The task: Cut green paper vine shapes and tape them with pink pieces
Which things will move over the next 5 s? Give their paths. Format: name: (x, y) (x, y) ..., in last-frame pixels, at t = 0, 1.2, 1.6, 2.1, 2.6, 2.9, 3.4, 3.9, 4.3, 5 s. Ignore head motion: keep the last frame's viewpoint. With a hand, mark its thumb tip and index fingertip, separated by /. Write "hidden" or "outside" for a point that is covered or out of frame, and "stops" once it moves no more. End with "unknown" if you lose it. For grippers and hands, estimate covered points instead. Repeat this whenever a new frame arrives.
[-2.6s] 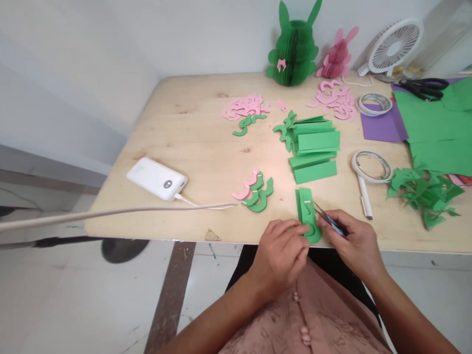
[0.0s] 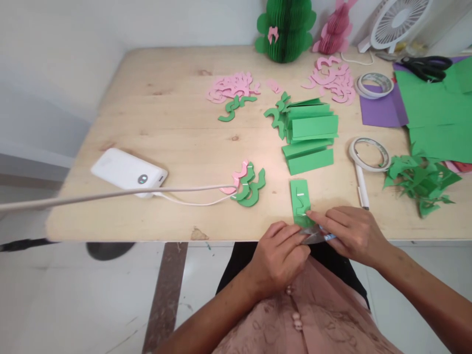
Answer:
blue-handled thread snips: (319, 236) (317, 237) (317, 236) (319, 239) (318, 238) (318, 238) (317, 238) (318, 237) (324, 229) (319, 200)
left hand: (303, 251)/(309, 254) (300, 256)/(307, 258) (278, 250)/(286, 254) (290, 234)/(299, 236) (292, 231)/(300, 233) (291, 231)/(300, 232) (293, 232)/(302, 233) (292, 232)/(302, 234) (290, 230)/(298, 234) (293, 235)/(301, 238)
right hand: (321, 227)/(307, 216) (321, 229)/(308, 217) (321, 229)/(309, 217) (320, 231)/(309, 216) (318, 231)/(309, 217) (317, 230)/(309, 217) (317, 231)/(309, 216) (319, 230)/(309, 217) (326, 226)/(309, 216) (310, 212)/(322, 226)

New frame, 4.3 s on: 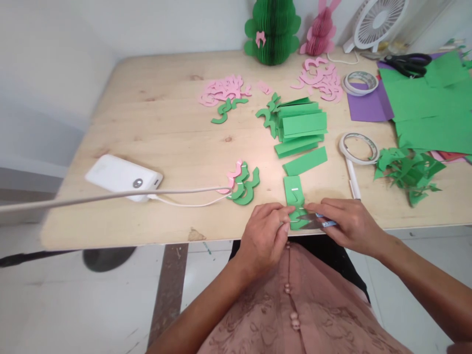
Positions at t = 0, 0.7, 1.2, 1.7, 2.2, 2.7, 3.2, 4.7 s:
blue-handled thread snips: (319, 222) (312, 194) (318, 192) (315, 192) (305, 197) (301, 200) stops
left hand: (285, 224)/(293, 227) (288, 229)/(296, 232) (288, 232)/(296, 234) stops
right hand: (320, 218)/(304, 211) (304, 206)/(316, 219) (307, 199)/(304, 211) (305, 205)/(305, 211) (306, 213)/(306, 216) (306, 211)/(306, 216) (306, 210)/(311, 215) (304, 208)/(312, 218)

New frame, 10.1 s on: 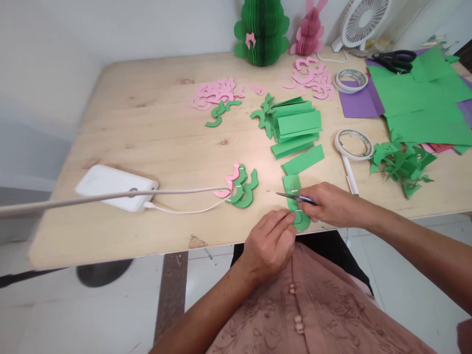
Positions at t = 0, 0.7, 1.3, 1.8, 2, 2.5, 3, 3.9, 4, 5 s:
blue-handled thread snips: (299, 198) (298, 198) (300, 196) (309, 193) (318, 192) (317, 216) (314, 220) (332, 226) (332, 226) (326, 222)
left hand: (289, 236)/(297, 235) (291, 233)/(297, 235) (294, 233)/(297, 233) (293, 233)/(298, 234) (293, 233)/(298, 235) (291, 233)/(297, 235) (290, 235)/(300, 235) (298, 238)/(302, 241) (299, 237)/(301, 241) (298, 245)/(309, 237)
right hand: (302, 206)/(312, 216) (301, 204)/(311, 215) (302, 206)/(313, 219) (305, 208)/(311, 221) (310, 207)/(322, 223) (314, 221)/(296, 215) (317, 225)/(296, 211) (314, 231)/(312, 241) (313, 232)/(312, 243) (308, 235)/(323, 253)

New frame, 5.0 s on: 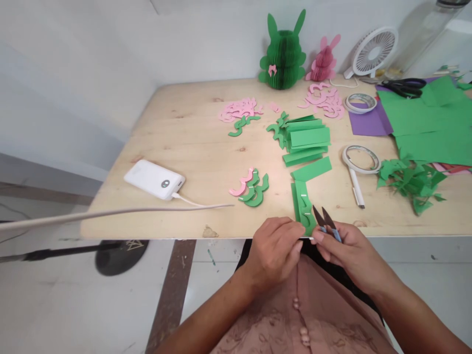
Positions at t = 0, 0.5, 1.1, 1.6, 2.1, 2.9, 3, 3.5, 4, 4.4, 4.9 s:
blue-handled thread snips: (327, 224) (334, 225) (329, 226) (323, 229) (318, 229) (315, 226) (315, 226) (315, 226) (325, 228) stops
right hand: (310, 234)/(324, 255) (319, 227)/(331, 251) (315, 229)/(324, 247) (314, 231)/(319, 247) (313, 234)/(317, 248) (311, 231)/(319, 249) (311, 231)/(319, 249) (311, 231)/(318, 248) (311, 235)/(319, 256) (311, 234)/(311, 250) (313, 232)/(314, 253)

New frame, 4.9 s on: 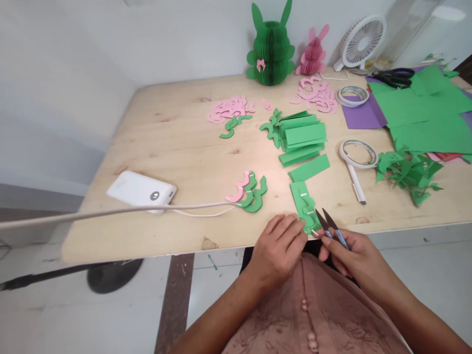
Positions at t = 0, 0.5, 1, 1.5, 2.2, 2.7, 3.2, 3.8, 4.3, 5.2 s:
blue-handled thread snips: (332, 228) (334, 226) (333, 227) (335, 227) (331, 224) (321, 218) (317, 218) (317, 221) (316, 221) (314, 225)
right hand: (317, 234)/(319, 254) (319, 233)/(325, 255) (320, 232)/(324, 255) (320, 232)/(324, 254) (318, 234)/(326, 252) (317, 229)/(328, 242) (316, 226)/(327, 241) (318, 228)/(324, 241) (318, 226)/(319, 236) (319, 229)/(318, 235)

